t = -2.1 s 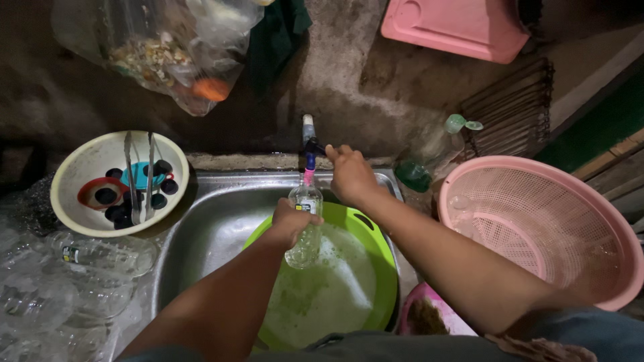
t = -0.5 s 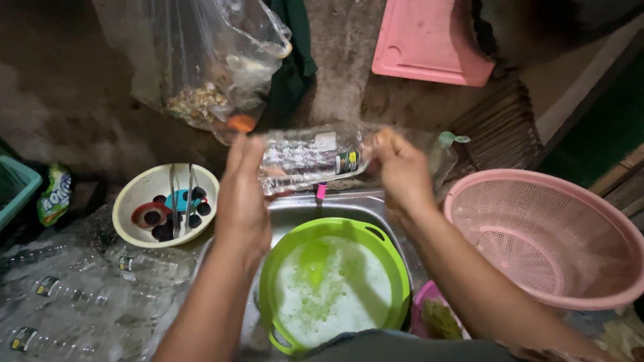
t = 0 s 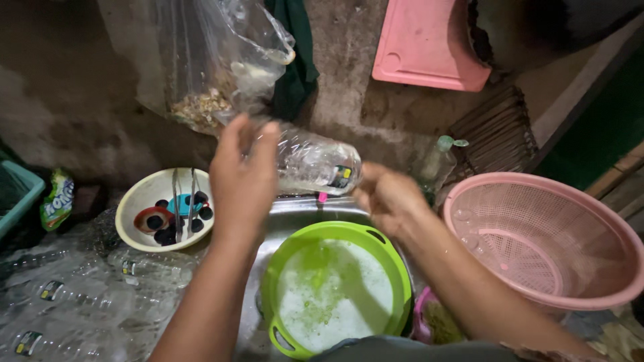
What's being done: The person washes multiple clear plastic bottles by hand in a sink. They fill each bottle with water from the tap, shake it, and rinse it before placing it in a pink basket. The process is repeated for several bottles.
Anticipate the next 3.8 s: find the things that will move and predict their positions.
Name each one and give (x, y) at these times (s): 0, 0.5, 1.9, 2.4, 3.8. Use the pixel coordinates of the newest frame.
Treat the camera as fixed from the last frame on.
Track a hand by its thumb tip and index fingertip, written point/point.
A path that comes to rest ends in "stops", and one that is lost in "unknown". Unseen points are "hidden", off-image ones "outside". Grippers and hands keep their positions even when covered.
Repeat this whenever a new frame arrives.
clear plastic bottle: (310, 163) (309, 185) (308, 180) (293, 162) (302, 200)
left hand: (274, 123)/(247, 110) (268, 203)/(296, 192) (269, 193)/(298, 187) (281, 136)/(239, 108) (296, 174)/(264, 163)
right hand: (359, 169)/(348, 167) (341, 132)/(345, 97) (334, 146)/(339, 103) (342, 181)/(333, 173) (341, 203)/(328, 204)

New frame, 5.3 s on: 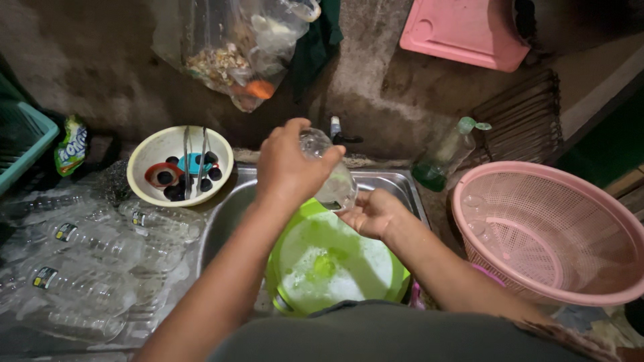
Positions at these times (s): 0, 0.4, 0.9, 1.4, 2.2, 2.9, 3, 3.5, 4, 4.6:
clear plastic bottle: (328, 173) (322, 161) (321, 161) (327, 159) (323, 156) (329, 152) (328, 156) (327, 163) (336, 159) (316, 169)
left hand: (337, 151)/(303, 126) (275, 153)/(288, 157) (276, 153)/(286, 163) (325, 143)/(299, 109) (275, 153)/(300, 155) (292, 127)/(284, 114) (274, 139)/(291, 141) (291, 164)/(311, 165) (342, 140)/(319, 114) (301, 176)/(322, 174)
right hand: (357, 195)/(342, 194) (384, 141)/(379, 134) (380, 130)/(376, 122) (361, 173)/(348, 169) (369, 114)/(369, 93) (384, 148)/(372, 148) (385, 120)/(372, 124) (373, 102)/(367, 89) (359, 169)/(342, 162) (327, 112)/(323, 91)

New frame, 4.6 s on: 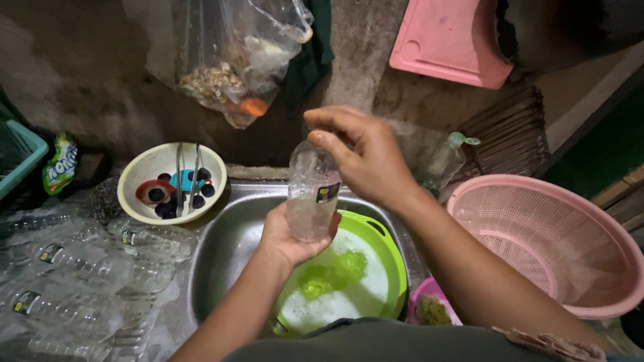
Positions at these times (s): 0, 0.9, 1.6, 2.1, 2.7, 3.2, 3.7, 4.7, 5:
clear plastic bottle: (313, 189) (353, 209) (330, 200) (323, 189) (320, 221) (312, 221) (309, 225) (322, 221) (300, 207)
left hand: (298, 196)/(319, 194) (276, 207)/(286, 212) (307, 204)/(312, 187) (336, 219)/(321, 172) (303, 257)/(308, 205) (320, 242)/(300, 207) (323, 225)/(307, 232) (332, 214)/(333, 219) (302, 194)/(306, 213)
right hand: (324, 135)/(319, 116) (368, 233)/(314, 182) (320, 209)/(313, 153) (374, 134)/(343, 152) (342, 203)/(330, 205) (332, 205)/(328, 209) (347, 173)/(352, 157) (347, 174)/(351, 163) (323, 212)/(332, 206)

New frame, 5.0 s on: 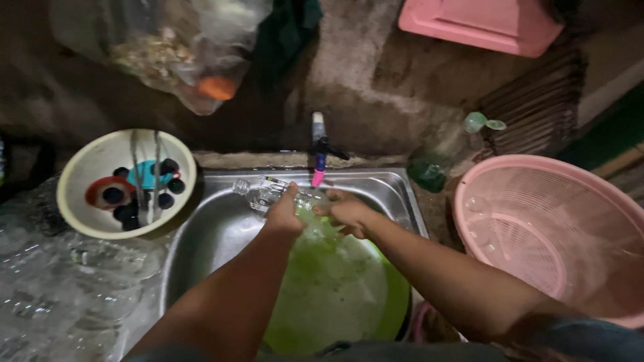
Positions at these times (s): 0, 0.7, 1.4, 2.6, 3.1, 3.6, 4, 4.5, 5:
clear plastic bottle: (288, 201) (332, 221) (324, 237) (319, 234) (313, 239) (308, 232) (325, 197) (298, 154) (298, 173)
left hand: (289, 184)/(295, 203) (319, 191)/(329, 201) (332, 225)/(316, 212) (332, 225)/(307, 207) (329, 232)/(306, 209) (330, 239)/(307, 190) (259, 204)/(285, 203) (258, 159)/(219, 125) (245, 161)/(211, 144)
right hand: (315, 210)/(325, 198) (334, 228)/(336, 230) (327, 227)/(338, 199) (343, 202)/(343, 186) (351, 146)/(358, 142) (311, 174)/(318, 164) (346, 139)/(356, 112) (379, 135)/(365, 144) (366, 161)/(359, 155)

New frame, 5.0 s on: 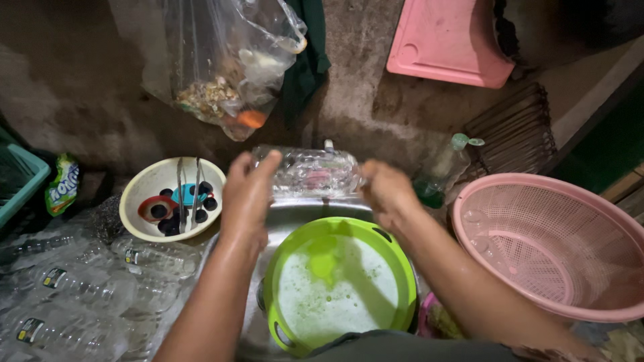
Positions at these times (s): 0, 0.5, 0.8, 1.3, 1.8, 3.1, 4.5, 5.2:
clear plastic bottle: (309, 174) (310, 194) (300, 172) (315, 177) (311, 190) (307, 190) (323, 212) (320, 239)
left hand: (274, 154)/(250, 151) (261, 200)/(292, 205) (269, 160)/(247, 146) (280, 160)/(257, 147) (268, 202)/(305, 204) (271, 212)/(302, 206) (323, 224)/(329, 216) (310, 204)/(338, 222)
right hand: (359, 169)/(355, 167) (337, 148)/(347, 120) (364, 159)/(348, 169) (362, 169)/(353, 168) (333, 137)/(332, 117) (329, 142)/(322, 124) (340, 136)/(333, 128) (332, 203)/(322, 208)

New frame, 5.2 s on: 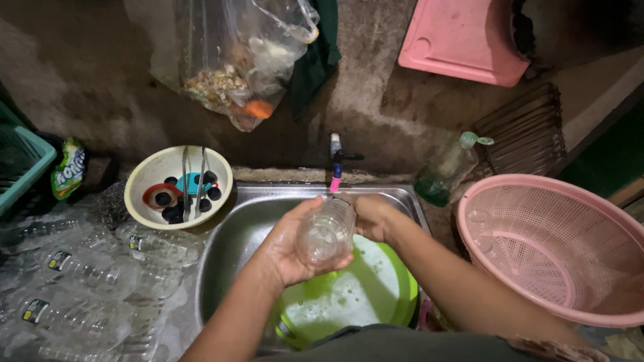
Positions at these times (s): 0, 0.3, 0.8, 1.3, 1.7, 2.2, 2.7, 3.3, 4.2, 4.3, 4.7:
clear plastic bottle: (326, 231) (326, 227) (325, 231) (329, 233) (330, 224) (312, 207) (333, 211) (344, 239) (341, 199) (345, 195) (348, 202)
black tap handle: (351, 157) (351, 157) (351, 157) (346, 160) (346, 164) (351, 170) (351, 170) (348, 167) (336, 163) hidden hidden
left hand: (318, 197)/(345, 215) (313, 197)/(341, 212) (313, 203)/(335, 218) (334, 222)/(329, 227) (342, 221)/(344, 223) (318, 198)/(296, 220) (340, 199)/(339, 212) (350, 243)/(351, 236) (313, 197)/(334, 222) (304, 198)/(322, 229) (304, 207)/(323, 232)
right hand: (339, 196)/(328, 200) (338, 200)/(328, 203) (343, 194)/(339, 201) (350, 168)/(352, 152) (356, 177)/(353, 163) (340, 213)/(341, 208) (345, 208)/(360, 201) (360, 165)/(360, 161) (337, 216)/(342, 157) (341, 206)/(354, 150) (340, 205)/(359, 150)

